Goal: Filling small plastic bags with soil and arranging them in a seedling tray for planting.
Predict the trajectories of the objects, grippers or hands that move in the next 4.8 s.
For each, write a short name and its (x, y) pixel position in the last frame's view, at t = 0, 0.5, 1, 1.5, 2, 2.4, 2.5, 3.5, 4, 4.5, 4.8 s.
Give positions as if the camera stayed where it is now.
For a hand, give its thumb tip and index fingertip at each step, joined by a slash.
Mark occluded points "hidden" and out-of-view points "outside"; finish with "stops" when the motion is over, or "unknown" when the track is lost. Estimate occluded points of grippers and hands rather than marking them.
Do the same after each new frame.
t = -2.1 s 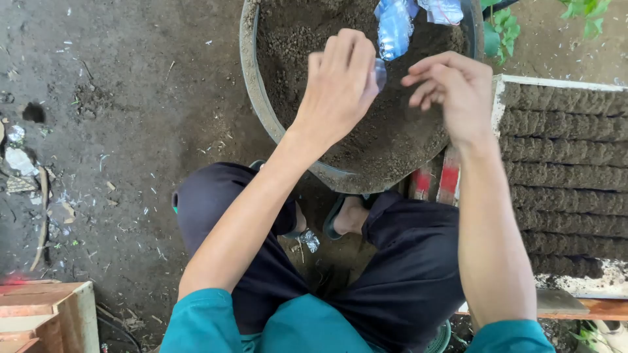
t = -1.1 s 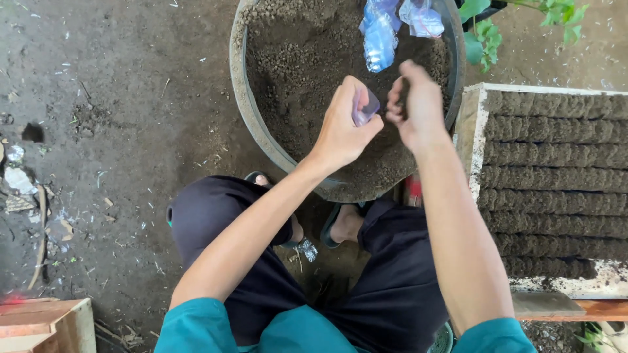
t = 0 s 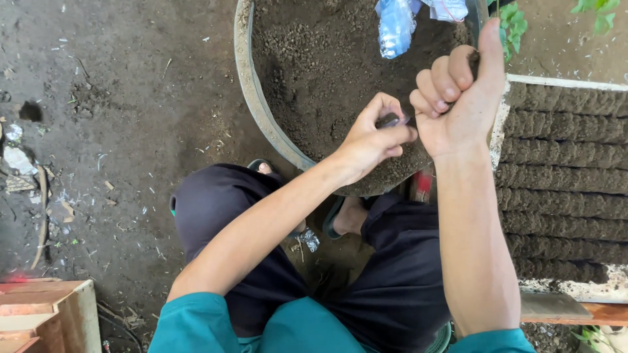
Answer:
small purple plastic bag: (391, 122) (380, 136) (382, 125) (377, 118) (379, 115) (374, 113) (378, 111) (379, 113) (396, 118) stops
left hand: (413, 134)/(399, 117) (357, 81)/(403, 126) (360, 89)/(392, 105) (361, 83)/(383, 95) (367, 87)/(384, 95) (345, 72)/(383, 94) (352, 80)/(384, 115) (362, 84)/(384, 119) (377, 92)/(399, 126) (372, 92)/(395, 129) (375, 92)/(392, 130)
right hand: (495, 21)/(467, 90) (485, 27)/(460, 94) (476, 33)/(462, 92) (379, 106)/(417, 129) (371, 122)/(419, 134) (375, 112)/(409, 133) (378, 106)/(416, 127) (426, 66)/(444, 104) (486, 34)/(447, 97) (483, 39)/(442, 104) (474, 42)/(436, 105)

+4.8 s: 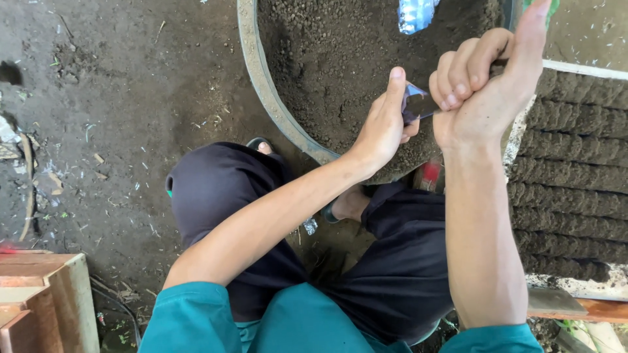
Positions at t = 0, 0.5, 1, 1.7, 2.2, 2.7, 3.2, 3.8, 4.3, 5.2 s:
small purple plastic bag: (416, 103) (401, 93) (388, 72) (413, 98) (411, 100) (403, 98) (396, 94) (446, 111) outside (603, 272)
left hand: (399, 71)/(412, 116) (384, 62)/(408, 106) (367, 38)/(401, 77) (398, 68)/(411, 106) (395, 69)/(411, 103) (389, 63)/(415, 121) (384, 59)/(418, 84) (383, 59)/(420, 72) (376, 40)/(349, 1) (378, 54)/(357, 9)
right hand: (541, 13)/(475, 90) outside/(475, 26) (373, 113)/(383, 93) outside/(496, 56) outside/(469, 70) (507, 11)/(448, 85) (422, 38)/(408, 77) (463, 114)/(468, 101) outside outside

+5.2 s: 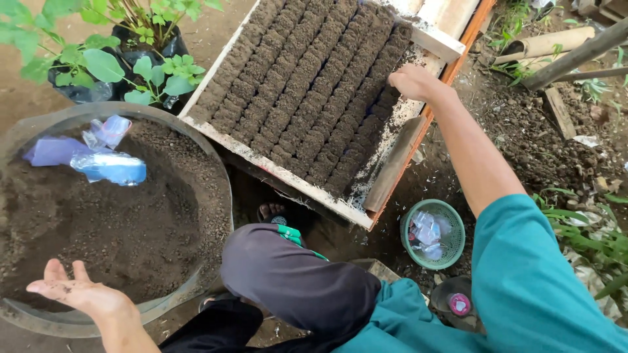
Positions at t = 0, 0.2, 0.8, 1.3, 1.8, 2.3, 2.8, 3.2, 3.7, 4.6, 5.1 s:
wooden slat: (394, 165) (394, 165) (393, 172) (401, 150) (378, 150) (373, 153) (366, 158) (394, 163) (380, 170) stops
small bunch of blue plastic bags: hidden hidden hidden hidden hidden hidden hidden hidden hidden (76, 230) (21, 298)
left hand: (42, 290)/(48, 261) (38, 292)/(45, 264) (157, 229)/(123, 193) (377, 97)/(370, 68) (446, 87)/(396, 93) (446, 95)/(396, 98) (448, 91)/(400, 96) (340, 95)/(334, 61) (56, 279)/outside (9, 322)/outside outside/(1, 295)
right hand: (393, 77)/(397, 92) (393, 80)/(401, 86) (404, 133)/(425, 124) (403, 119)/(419, 123) (396, 111)/(402, 109) (397, 111)/(401, 113) (395, 119)/(392, 123) (418, 120)/(420, 135) (154, 194)/(148, 186) (89, 218)/(99, 223) (37, 271)/(89, 263)

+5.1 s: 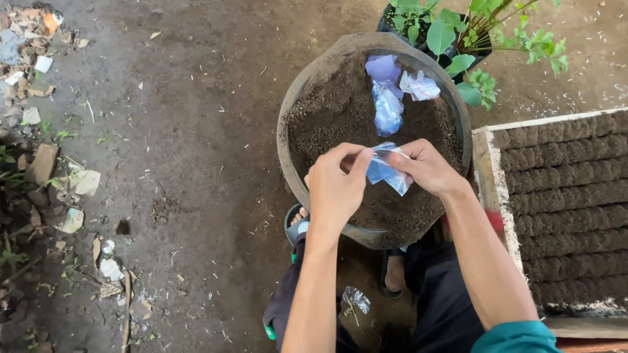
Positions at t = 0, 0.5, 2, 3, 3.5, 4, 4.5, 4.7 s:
small purple plastic bag: hidden hidden hidden hidden hidden (409, 158) (432, 162) (437, 149)
small bunch of blue plastic bags: (388, 169) (379, 185) (379, 185) (379, 185) (377, 181) (436, 165) stops
left hand: (374, 151)/(374, 153) (364, 156)/(357, 151) (345, 156)/(323, 141) (351, 155)/(332, 138) (352, 157)/(330, 140) (414, 163)/(410, 164) (435, 152)/(440, 158) (433, 144)/(435, 147)
right hand: (386, 155)/(402, 178) (385, 161)/(368, 157) (387, 135)/(391, 128) (382, 165)/(385, 171) (390, 187)/(390, 186) (423, 159)/(407, 155) (430, 145)/(437, 176) (509, 142)/(456, 134)

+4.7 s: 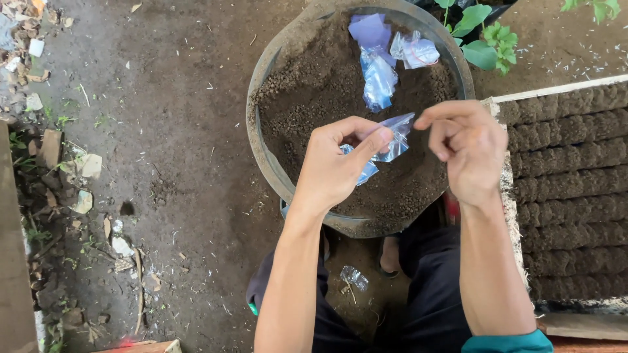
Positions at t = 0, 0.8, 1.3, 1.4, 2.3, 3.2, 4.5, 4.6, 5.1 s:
small purple plastic bag: (394, 136) (399, 148) (382, 146) (379, 147) (371, 163) (402, 177) (411, 179) (410, 179) (406, 182)
left hand: (389, 131)/(393, 134) (401, 131)/(403, 136) (374, 174)/(386, 119) (352, 165)/(371, 131) (401, 167)/(380, 155) (418, 181)/(399, 173) (429, 179)/(414, 172) (427, 179)/(411, 174) (426, 184)/(408, 179)
right hand: (485, 126)/(429, 114) (408, 160)/(422, 126) (395, 188)/(380, 139) (399, 187)/(377, 139) (374, 136)/(367, 140) (467, 70)/(471, 118) (460, 98)/(444, 157) (456, 101)/(439, 158) (448, 100)/(432, 161)

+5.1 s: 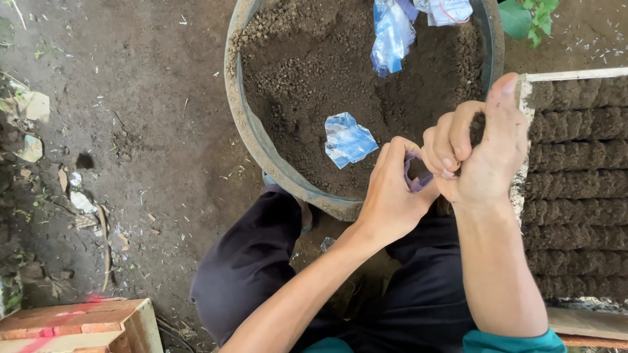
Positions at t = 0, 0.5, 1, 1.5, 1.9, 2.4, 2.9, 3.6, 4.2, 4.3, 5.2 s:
small purple plastic bag: (418, 173) (413, 171) (408, 170) (406, 162) (399, 161) (398, 161) (393, 163) (388, 161) (386, 145) (389, 143) outside
left hand: (441, 178)/(421, 170) (437, 179)/(413, 167) (432, 185)/(407, 159) (413, 173)/(401, 142) (372, 141)/(395, 135) (367, 141)/(393, 136) (364, 139)/(390, 136) (358, 137)/(386, 136) (338, 133)/(375, 123) (338, 134)/(374, 123) (398, 158)/(354, 100)
right hand: (512, 80)/(465, 158) (493, 86)/(463, 156) (481, 103)/(465, 164) (501, 89)/(474, 159) (483, 85)/(459, 151) (477, 101)/(447, 163) (465, 112)/(434, 169) (451, 129)/(432, 176) (386, 170)/(381, 132) (384, 161)/(382, 133) outside

